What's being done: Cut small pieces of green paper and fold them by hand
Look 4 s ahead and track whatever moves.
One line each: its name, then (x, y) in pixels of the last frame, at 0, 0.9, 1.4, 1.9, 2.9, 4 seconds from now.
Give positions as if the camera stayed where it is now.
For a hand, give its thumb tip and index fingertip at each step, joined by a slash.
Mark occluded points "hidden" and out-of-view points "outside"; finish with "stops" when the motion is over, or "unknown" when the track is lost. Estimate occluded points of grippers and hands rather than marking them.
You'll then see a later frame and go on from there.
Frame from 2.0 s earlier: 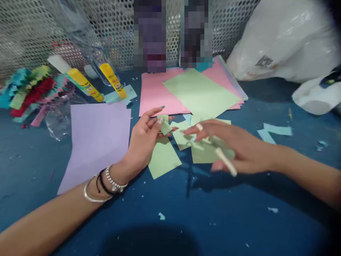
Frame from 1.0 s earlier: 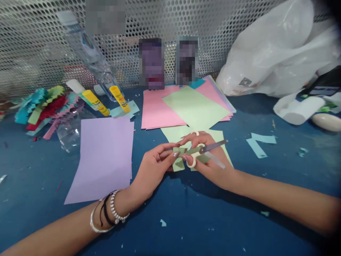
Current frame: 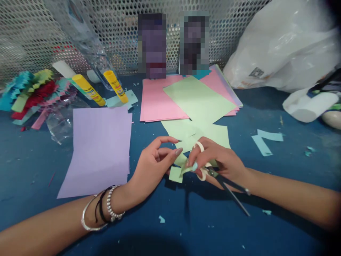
white-handled scissors: (212, 173) (223, 160) (217, 173) (211, 171) stops
small green paper square: (176, 174) (176, 174) (176, 174) (184, 187) (173, 198) (173, 198)
small folded green paper piece: (186, 168) (179, 153) (186, 163) (189, 164) stops
left hand: (181, 150)/(177, 144) (185, 160)/(184, 140) (193, 175)/(198, 148) (196, 177)/(201, 151) (198, 178)/(201, 152) (199, 175)/(199, 150)
right hand: (195, 169)/(199, 172) (209, 184)/(202, 156) (227, 194)/(225, 186) (220, 192)/(221, 184) (225, 195)/(221, 185) (224, 193)/(223, 182)

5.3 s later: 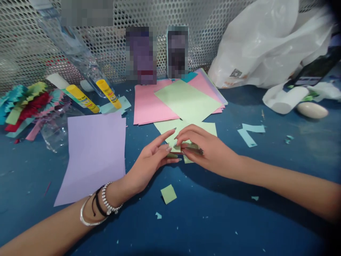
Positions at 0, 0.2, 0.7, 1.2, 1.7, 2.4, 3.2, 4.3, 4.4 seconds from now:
small folded green paper piece: (175, 146) (174, 147) (176, 149) (176, 149) (177, 147) (176, 148) (179, 154) stops
left hand: (172, 146)/(175, 130) (173, 148)/(175, 131) (180, 152)/(177, 131) (179, 150)/(178, 133) (178, 149)/(176, 134) (177, 150)/(172, 134) (176, 148)/(177, 155) (180, 153)/(186, 154) (180, 153)/(186, 154)
right hand: (186, 149)/(178, 148) (183, 149)/(180, 150) (181, 149)/(183, 147) (182, 149)/(183, 148) (183, 149)/(182, 148) (183, 147)/(183, 148) (183, 158)/(182, 153) (184, 155)/(186, 159) (183, 156)/(185, 158)

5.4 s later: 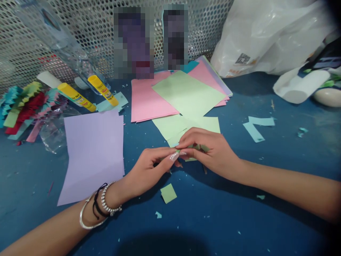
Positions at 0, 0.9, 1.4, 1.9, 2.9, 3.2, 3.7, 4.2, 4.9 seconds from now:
small folded green paper piece: (178, 151) (176, 146) (179, 156) (181, 157) (182, 164) (180, 159) (175, 159) (180, 152) (179, 151)
left hand: (177, 155)/(188, 156) (170, 147)/(180, 146) (176, 159)/(187, 159) (175, 156)/(187, 161) (179, 161)/(188, 171) (175, 152)/(177, 166) (174, 152)/(172, 169) (176, 155)/(186, 157) (176, 152)/(182, 148)
right hand: (183, 151)/(179, 151) (180, 152)/(187, 151) (181, 157)/(187, 162) (179, 172)/(187, 166) (179, 170)/(191, 168) (181, 170)/(186, 159) (182, 167)/(178, 162) (188, 154)/(188, 155) (184, 152)/(187, 154)

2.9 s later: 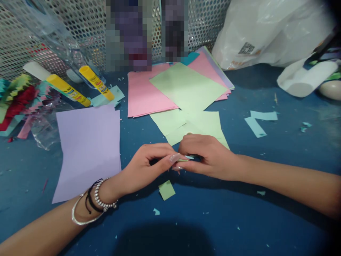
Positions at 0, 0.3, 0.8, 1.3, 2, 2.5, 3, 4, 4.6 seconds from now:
small folded green paper piece: (180, 160) (178, 155) (173, 155) (179, 148) (177, 147) (177, 148) (176, 150) (176, 151) (178, 146)
left hand: (177, 157)/(187, 167) (173, 147)/(175, 162) (172, 148)/(170, 166) (174, 151)/(184, 153) (174, 148)/(181, 144) (175, 153)/(182, 155) (178, 156)/(183, 151) (174, 154)/(181, 150) (174, 150)/(182, 142)
right hand: (177, 167)/(190, 165) (179, 166)/(185, 155) (181, 163)/(176, 159) (187, 150)/(186, 151) (183, 148)/(185, 149) (179, 151)/(179, 146) (181, 150)/(178, 147) (186, 152)/(182, 153) (186, 147)/(183, 149)

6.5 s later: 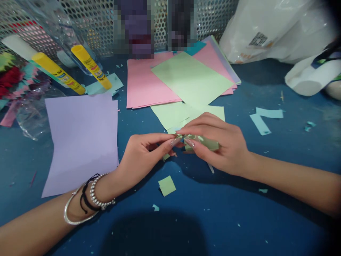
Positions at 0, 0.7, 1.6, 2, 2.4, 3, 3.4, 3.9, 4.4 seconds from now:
white-handled scissors: (204, 154) (204, 154) (204, 154) (204, 164) (209, 165) (206, 167) (211, 173) (233, 151) (196, 144)
small folded green paper piece: (180, 139) (179, 142) (170, 136) (164, 122) stops
left hand: (176, 141)/(181, 141) (176, 144)/(186, 143) (169, 137)/(169, 143) (162, 127)/(164, 125) (161, 125)/(164, 124) (162, 125)/(165, 126) (163, 127)/(165, 127) (162, 127)/(163, 126) (160, 126)/(162, 126)
right hand: (191, 140)/(178, 136) (183, 137)/(183, 142) (219, 144)/(199, 144) (217, 151)/(203, 148) (229, 166)/(210, 158) (231, 172)/(211, 162) (249, 179)/(215, 166) (270, 152)/(239, 151) (204, 154)/(201, 155)

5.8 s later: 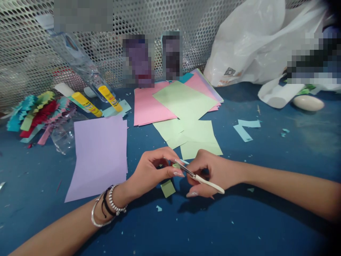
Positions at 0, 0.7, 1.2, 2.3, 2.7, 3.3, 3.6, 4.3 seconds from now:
left hand: (183, 172)/(182, 168) (184, 174)/(183, 168) (184, 171)/(182, 165) (184, 167)/(182, 164) (182, 168)/(184, 166) (182, 165)/(185, 167) stops
right hand: (193, 200)/(200, 193) (191, 198)/(199, 193) (188, 187)/(204, 188) (189, 187)/(203, 187) (191, 189)/(207, 188) (190, 194)/(200, 194) (189, 189)/(200, 192) (193, 188)/(203, 189)

